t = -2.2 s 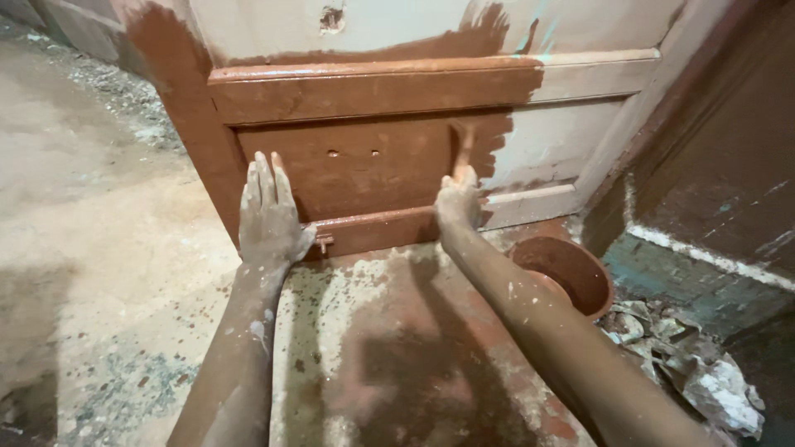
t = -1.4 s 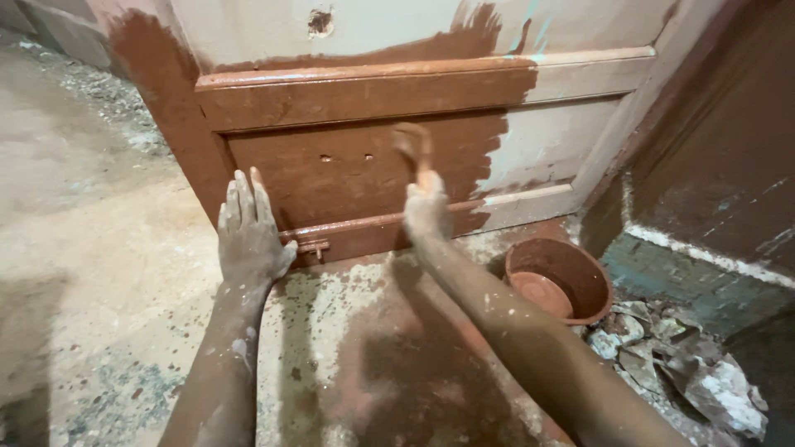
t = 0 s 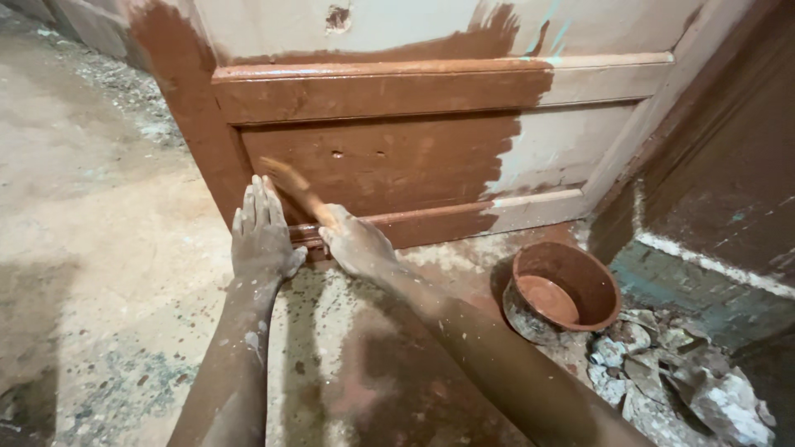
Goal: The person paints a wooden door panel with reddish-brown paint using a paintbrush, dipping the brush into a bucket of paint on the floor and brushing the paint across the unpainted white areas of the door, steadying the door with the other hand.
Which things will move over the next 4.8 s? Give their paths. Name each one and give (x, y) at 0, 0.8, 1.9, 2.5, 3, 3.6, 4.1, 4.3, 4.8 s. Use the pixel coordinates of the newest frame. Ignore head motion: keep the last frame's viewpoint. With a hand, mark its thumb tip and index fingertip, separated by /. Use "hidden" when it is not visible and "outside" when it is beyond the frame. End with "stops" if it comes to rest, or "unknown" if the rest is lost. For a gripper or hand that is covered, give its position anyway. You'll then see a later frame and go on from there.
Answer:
wooden-handled paintbrush: (304, 194) (357, 196) (330, 184) (356, 183) (459, 175) (271, 194) (523, 149) (440, 155) (384, 167)
left hand: (306, 249)/(264, 180) (311, 250)/(272, 183) (295, 253)/(257, 185) (305, 251)/(265, 184) (296, 253)/(256, 185) (284, 253)/(246, 185) (292, 248)/(254, 176) (293, 248)/(254, 179) (270, 261)/(233, 189)
right hand: (328, 227)/(334, 207) (362, 218)/(367, 210) (351, 219)/(352, 205) (357, 221)/(360, 187) (457, 204)/(461, 178) (300, 225)/(313, 221) (501, 172)/(506, 179) (425, 186)/(438, 190) (396, 195)/(401, 187)

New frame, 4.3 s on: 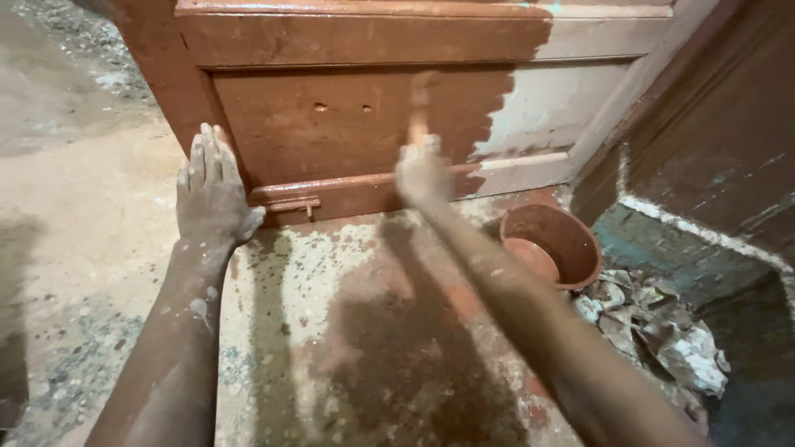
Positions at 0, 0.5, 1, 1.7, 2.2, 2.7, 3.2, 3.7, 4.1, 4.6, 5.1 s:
wooden-handled paintbrush: (419, 114) (359, 126) (403, 131) (417, 176) (256, 200) (462, 132) (244, 125) (503, 112) (339, 165) (478, 156) (494, 164)
left hand: (263, 210)/(217, 135) (239, 223)/(194, 146) (253, 223)/(206, 150) (281, 232)/(252, 169) (255, 242)/(218, 173) (251, 229)/(206, 156) (235, 223)/(180, 148) (272, 219)/(226, 145) (291, 229)/(252, 157) (303, 218)/(286, 155) (436, 200)/(440, 149)
right hand: (402, 147)/(416, 152) (372, 156)/(377, 147) (398, 161)/(411, 157) (406, 203)/(411, 203) (268, 213)/(277, 199) (460, 163)/(455, 172) (277, 167)/(289, 166) (488, 149)/(495, 144) (359, 194)/(362, 208) (490, 194)/(493, 182) (505, 182)/(500, 171)

